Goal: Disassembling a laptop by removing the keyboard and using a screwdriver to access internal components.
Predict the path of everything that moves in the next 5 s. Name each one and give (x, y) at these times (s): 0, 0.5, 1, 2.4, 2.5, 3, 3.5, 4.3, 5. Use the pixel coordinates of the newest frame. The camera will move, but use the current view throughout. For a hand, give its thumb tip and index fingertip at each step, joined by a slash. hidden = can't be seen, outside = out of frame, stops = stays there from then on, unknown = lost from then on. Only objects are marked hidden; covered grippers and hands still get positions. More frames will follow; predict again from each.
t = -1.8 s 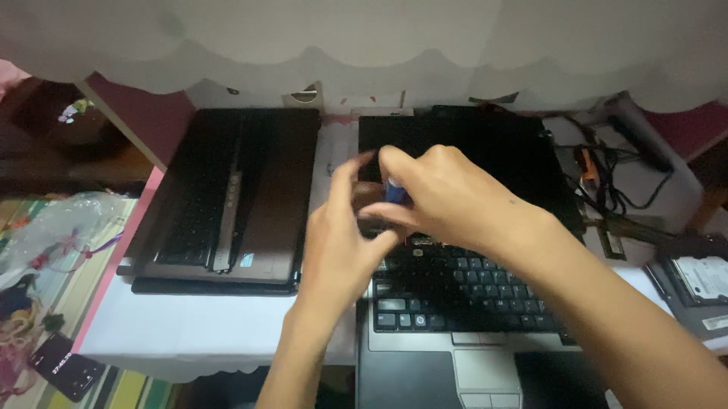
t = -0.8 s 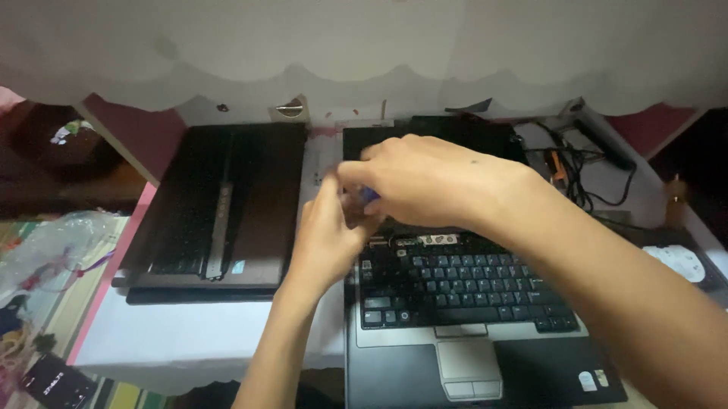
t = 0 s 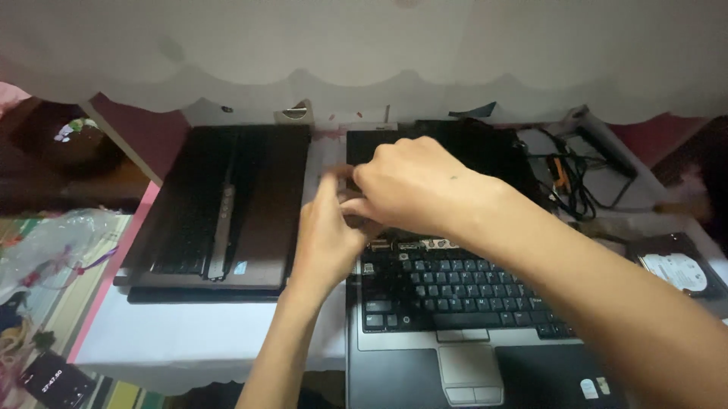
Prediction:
blue-handled screwdriver: hidden hidden (374, 197) (371, 206) (370, 206) (374, 199) (383, 195) (420, 195) (432, 191)
left hand: (386, 226)/(361, 174) (383, 230)/(364, 183) (385, 236)/(377, 196) (376, 234)/(370, 206) (375, 234)/(368, 211) (369, 233)/(375, 208) (372, 247)/(374, 234) (362, 248)/(368, 244) (372, 241)/(375, 240)
right hand: (346, 207)/(363, 188) (360, 214)/(365, 196) (360, 204)/(377, 190) (359, 218)/(367, 196) (381, 217)/(364, 191) (367, 210)/(376, 194) (363, 205)/(375, 198) (421, 174)/(427, 197) (433, 166)/(436, 186)

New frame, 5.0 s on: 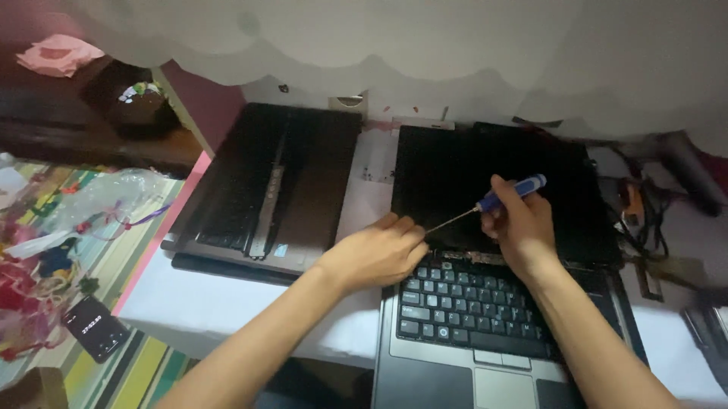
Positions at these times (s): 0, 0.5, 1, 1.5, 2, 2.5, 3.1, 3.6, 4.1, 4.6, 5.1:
left hand: (416, 247)/(418, 245) (419, 256)/(421, 248) (415, 245)/(412, 245) (412, 254)/(415, 246) (398, 248)/(408, 242) (405, 247)/(411, 244) (402, 248)/(410, 253) (410, 250)/(412, 254) (409, 248)/(417, 252) (410, 238)/(420, 251) (367, 161)/(369, 160)
right hand: (495, 178)/(494, 199) (503, 175)/(501, 196) stops

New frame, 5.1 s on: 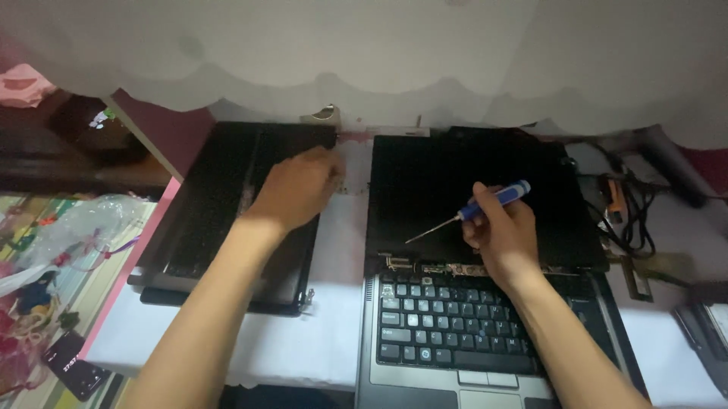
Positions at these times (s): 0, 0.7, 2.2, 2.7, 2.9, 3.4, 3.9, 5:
blue-handled screwdriver: (471, 211) (469, 211) (487, 193) (483, 196) (483, 197) (484, 197) (476, 205) (414, 226)
tiny screw: hidden hidden (411, 188) (414, 190) (411, 193) (414, 203) (406, 220) hidden
left hand: (336, 178)/(340, 176) (339, 173)/(337, 175) (394, 184)/(400, 174) (408, 194)/(404, 177) (406, 193)/(404, 184) (415, 205)/(417, 194) (391, 228)/(390, 205) (416, 340)/(409, 297)
right hand: (479, 183)/(475, 202) (480, 184)/(476, 202) (513, 177)/(495, 187) (504, 182)/(491, 189) (500, 183)/(493, 189) (497, 178)/(491, 193) (489, 182)/(486, 200) (390, 225)/(409, 242)

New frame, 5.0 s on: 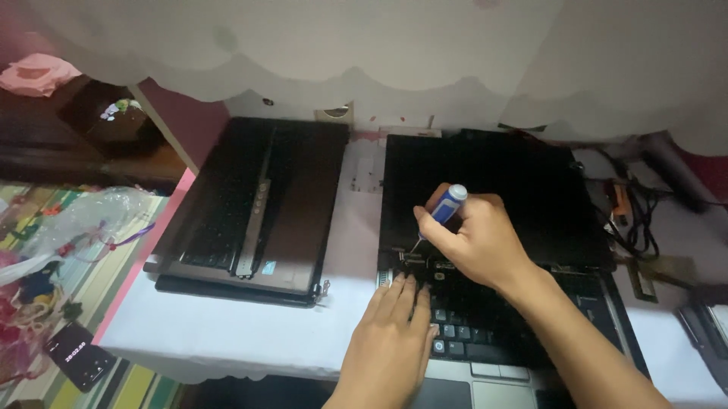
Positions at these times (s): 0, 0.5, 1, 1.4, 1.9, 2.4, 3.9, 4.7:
blue-handled screwdriver: (439, 216) (425, 216) (424, 211) (424, 221) (424, 221) (425, 221) (412, 220) (406, 219)
left hand: (434, 329)/(427, 288) (435, 330)/(427, 288) (415, 248)/(411, 194) (427, 246)/(428, 237) (429, 241)/(417, 189) (431, 251)/(416, 211) (423, 247)/(415, 214) (413, 245)/(415, 215)
right hand: (416, 214)/(433, 231) (399, 223)/(422, 234) (389, 220)/(434, 232) (418, 224)/(427, 213) (396, 222)/(422, 190) (411, 230)/(418, 214) (398, 236)/(407, 211) (399, 229)/(417, 214)

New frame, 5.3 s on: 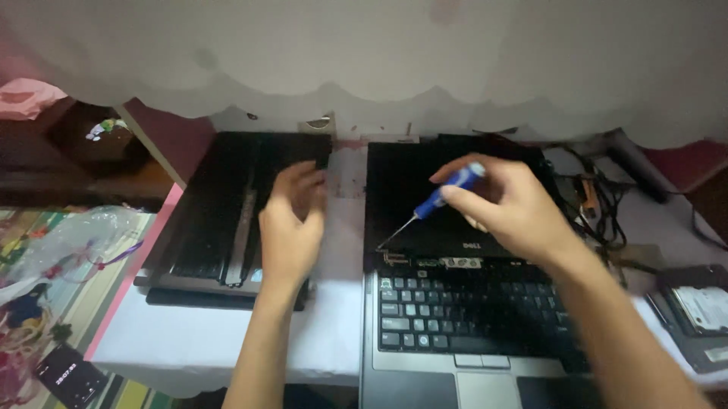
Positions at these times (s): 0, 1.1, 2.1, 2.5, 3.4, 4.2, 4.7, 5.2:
blue-handled screwdriver: (430, 206) (375, 167) (409, 153) (410, 153) (495, 181) (615, 236) (607, 223) (608, 226)
tiny screw: hidden hidden (355, 158) (356, 161) (438, 186) hidden hidden hidden
left hand: (323, 192)/(313, 163) (322, 178)/(326, 175) (348, 163)/(355, 156) (354, 160)/(354, 153) (434, 198)/(438, 185) (561, 337)/(548, 286) (549, 325)/(547, 283) (556, 338)/(555, 289)
right hand: (450, 190)/(436, 177) (381, 163)/(384, 160) (426, 135)/(422, 149) (427, 137)/(424, 148) (518, 158)/(513, 182) (614, 220)/(621, 235) (593, 219)/(608, 232) (595, 222)/(614, 236)

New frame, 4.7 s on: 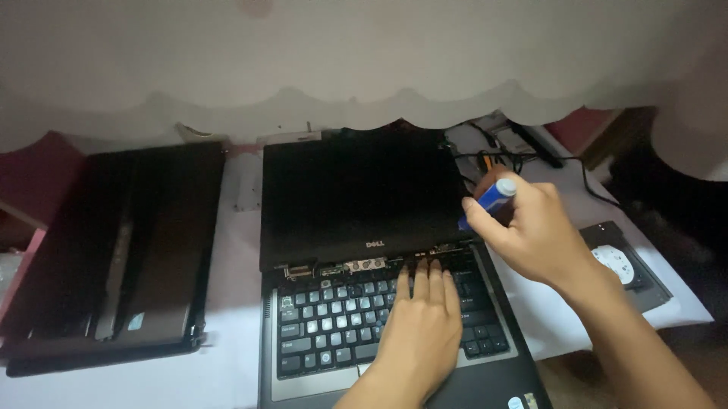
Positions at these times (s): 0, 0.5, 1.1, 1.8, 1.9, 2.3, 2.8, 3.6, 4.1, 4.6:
blue-handled screwdriver: (480, 208) (480, 211) (515, 209) (479, 212) (480, 211) (474, 208) (457, 203) (459, 217) (457, 212) (456, 208)
left hand: (450, 315)/(447, 271) (456, 327)/(452, 278) (504, 317)/(475, 264) (495, 315)/(469, 264) (495, 314)/(469, 266) (495, 315)/(469, 264) (489, 315)/(466, 264) (466, 228)/(455, 188) (476, 242)/(455, 181) (466, 234)/(445, 202)
right hand: (467, 206)/(483, 217) (468, 209)/(487, 221) (515, 192)/(526, 198) (467, 209)/(480, 215) (466, 208)/(477, 214) (462, 209)/(478, 220) (432, 215)/(451, 184) (462, 215)/(454, 211) (437, 212)/(459, 194) (452, 223)/(453, 206)

